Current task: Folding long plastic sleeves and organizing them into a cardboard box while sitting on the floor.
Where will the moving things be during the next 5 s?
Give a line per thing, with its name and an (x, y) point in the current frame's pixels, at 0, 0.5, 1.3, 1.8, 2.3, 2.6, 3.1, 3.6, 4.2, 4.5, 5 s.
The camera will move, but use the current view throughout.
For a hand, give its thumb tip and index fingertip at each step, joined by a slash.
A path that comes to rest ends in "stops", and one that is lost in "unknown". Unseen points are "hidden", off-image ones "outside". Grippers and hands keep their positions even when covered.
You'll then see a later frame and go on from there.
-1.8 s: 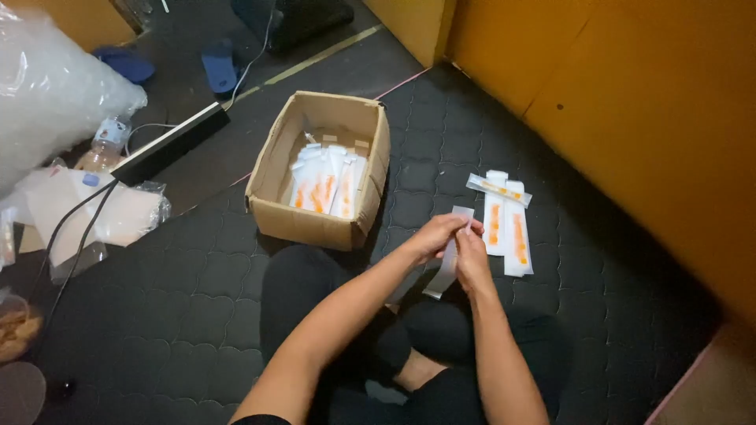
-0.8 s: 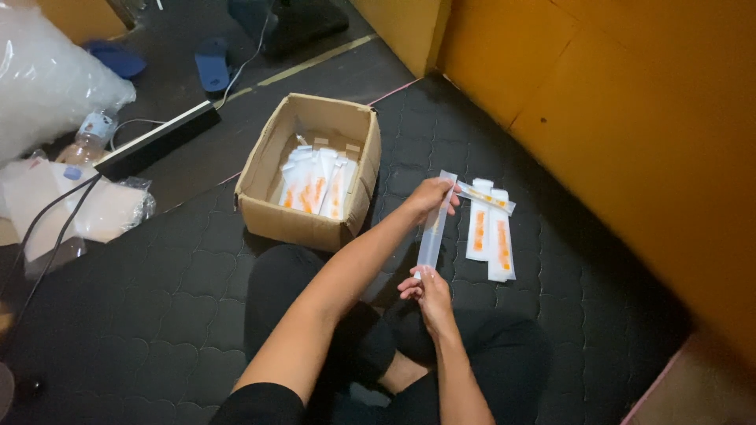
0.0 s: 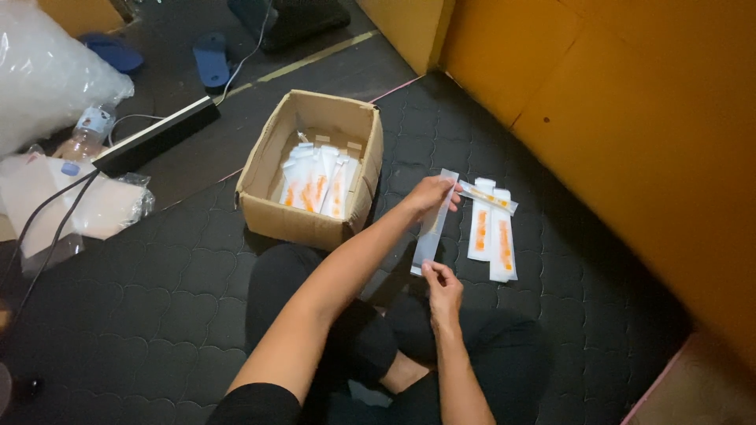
translucent plastic sleeve with orange print: (433, 224) (444, 229) (421, 256) (426, 271) (432, 259) (432, 243) (430, 233) (433, 232) (435, 235) stops
left hand: (451, 181)/(461, 189) (445, 218)/(441, 216) (408, 306)/(403, 312) (426, 222)/(416, 212) (446, 214)/(453, 223) (445, 193)/(459, 202) (440, 182)/(455, 191) (444, 183)/(460, 192) (437, 184)/(451, 190) (436, 186)/(449, 190) (436, 192)/(450, 194)
right hand: (421, 266)/(426, 261) (449, 251)/(446, 249) (433, 216)/(435, 214) (437, 215)/(431, 221) (443, 224)/(439, 227) (431, 243)/(423, 248) (418, 272)/(406, 268) (418, 273)/(409, 267) (425, 270)/(439, 258) (418, 275)/(447, 257) (424, 264)/(450, 247)

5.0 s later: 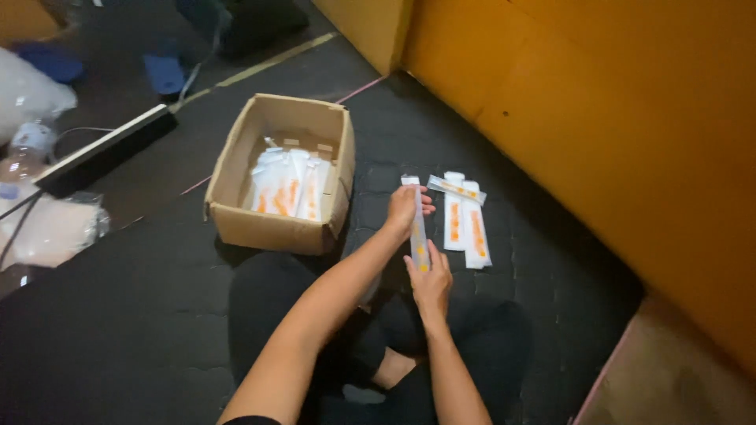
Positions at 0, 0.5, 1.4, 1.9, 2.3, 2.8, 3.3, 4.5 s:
translucent plastic sleeve with orange print: (417, 227) (461, 217) stops
left hand: (411, 188)/(424, 189) (418, 226)/(412, 224) (414, 226)/(412, 220) (416, 226)/(415, 223) (415, 230)/(414, 226) (399, 194)/(407, 190) (277, 159)/(279, 156) (293, 160)/(293, 173)
right hand: (405, 259)/(428, 240) (455, 241)/(473, 234) (451, 246)/(469, 245) (453, 239)/(474, 236) (455, 233)/(474, 232) (436, 214)/(453, 208) (269, 156)/(266, 149) (285, 162)/(291, 176)

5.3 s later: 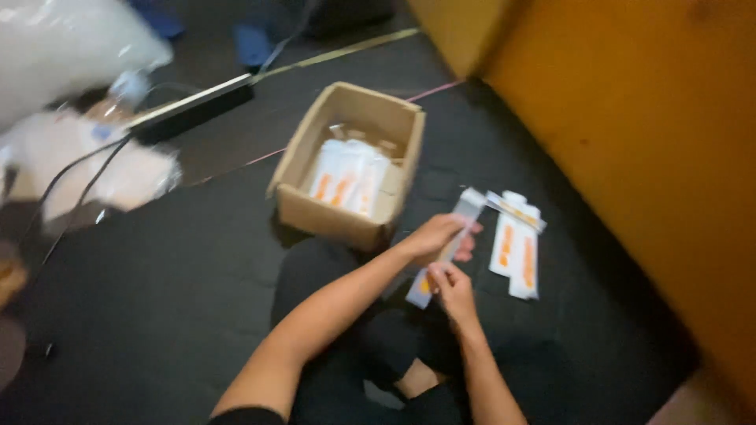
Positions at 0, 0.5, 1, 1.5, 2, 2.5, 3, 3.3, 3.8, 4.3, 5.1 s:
translucent plastic sleeve with orange print: (446, 249) (440, 265) (442, 259) (442, 261) (440, 261) (452, 253) (481, 243) (477, 247) (471, 248) (472, 249) (478, 246)
left hand: (464, 222)/(477, 227) (455, 239)/(460, 244) (464, 229)/(466, 233) (466, 233)/(466, 234) (465, 233)/(466, 236) (461, 217)/(463, 221) (443, 231)/(443, 232) (435, 232)/(438, 233) (432, 230)/(438, 229) (432, 228)/(436, 230) (441, 233)/(445, 230)
right hand: (431, 267)/(428, 273) (426, 288)/(429, 285) (415, 300)/(419, 296) (413, 301)/(415, 298) (410, 302)/(413, 298) (447, 303)/(449, 302) (539, 255)/(536, 251) (527, 260)/(524, 253) (522, 266)/(520, 260) (522, 264)/(519, 261) (547, 259)/(526, 262)

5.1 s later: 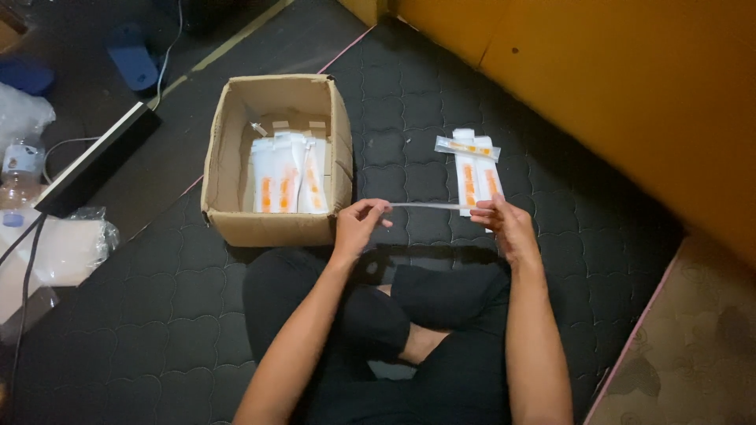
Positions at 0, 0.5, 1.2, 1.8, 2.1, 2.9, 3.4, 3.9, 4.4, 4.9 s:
translucent plastic sleeve with orange print: (428, 205) (431, 207) (429, 208) (436, 210) (435, 209) (430, 209) (433, 214) (437, 228) (425, 233) (410, 188)
left hand: (384, 206)/(388, 201) (386, 211)/(386, 202) (383, 207)/(384, 205) (387, 210)/(388, 206) (386, 209)/(388, 205) (382, 208)/(383, 205) (389, 214)/(390, 211) (406, 254)/(414, 251) (424, 187)/(425, 189) (417, 141)/(411, 155)
right hand: (499, 194)/(482, 203) (477, 210)/(486, 192) (480, 208)/(483, 202) (391, 206)/(390, 216) (422, 205)/(426, 212) (480, 204)/(481, 206) (470, 206)/(465, 212) (441, 194)/(427, 198) (421, 208)/(410, 211) (407, 222)/(391, 227)

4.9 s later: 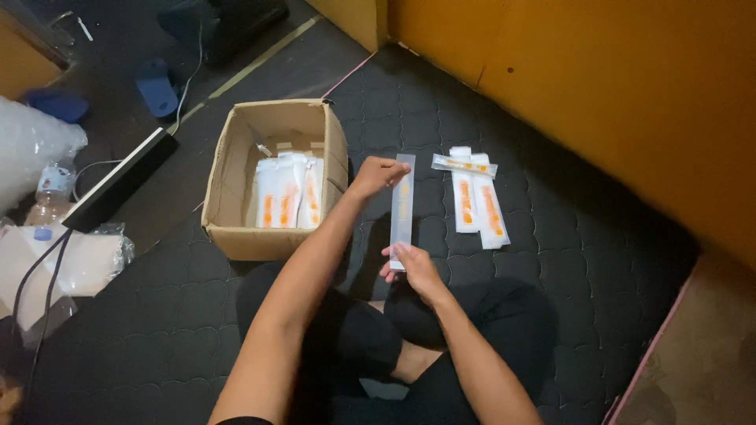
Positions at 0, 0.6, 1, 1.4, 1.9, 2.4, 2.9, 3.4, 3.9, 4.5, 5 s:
translucent plastic sleeve with orange print: (402, 213) (397, 212) (399, 206) (409, 211) (414, 258) (408, 278) (426, 272) (418, 244) (416, 240) (398, 237) (385, 226)
left hand: (408, 166)/(402, 179) (403, 168)/(399, 179) (402, 161)/(400, 173) (413, 187)/(409, 201) (420, 318)/(413, 313) (428, 363)/(428, 337) (436, 376)/(434, 352) (418, 204)/(421, 207) (409, 193)/(415, 195) (394, 192)/(400, 204) (379, 185)/(385, 199)
right hand: (399, 246)/(383, 251) (394, 245)/(380, 251) (401, 245)/(385, 245) (410, 238)/(410, 233) (435, 228)/(421, 223) (406, 249)/(411, 230) (430, 220)/(430, 216) (418, 196)/(410, 205) (410, 196)/(407, 203) (390, 220)/(388, 224) (379, 282)/(378, 280)

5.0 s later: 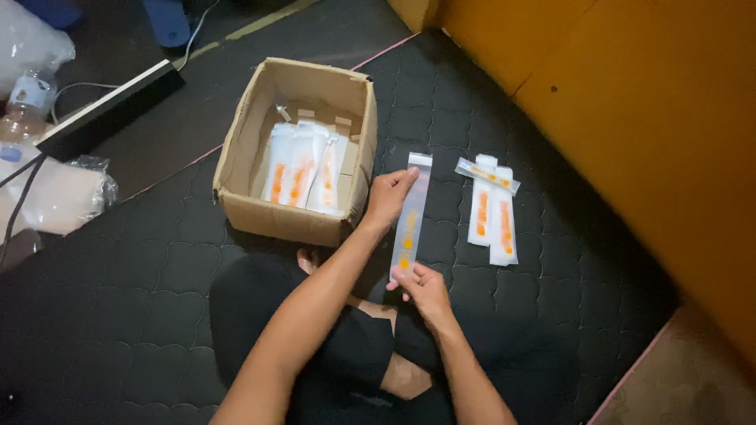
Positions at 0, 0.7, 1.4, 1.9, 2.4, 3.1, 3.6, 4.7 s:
translucent plastic sleeve with orange print: (411, 218) (404, 218) (422, 217) (433, 221) (434, 213) (484, 209) (484, 202) (485, 198)
left hand: (415, 175)/(417, 191) (404, 173)/(409, 186) (422, 184)/(425, 192) (431, 192)/(435, 198) (422, 179)/(427, 183) (425, 178)/(428, 174) (422, 176)/(426, 172) (442, 204)/(444, 200)
right hand: (394, 274)/(393, 271) (389, 274)/(387, 273) (393, 260)/(429, 236) (417, 249)/(443, 243) (439, 245)/(440, 245) (479, 240)/(493, 236) (481, 233)/(497, 232) (477, 215)/(493, 215)

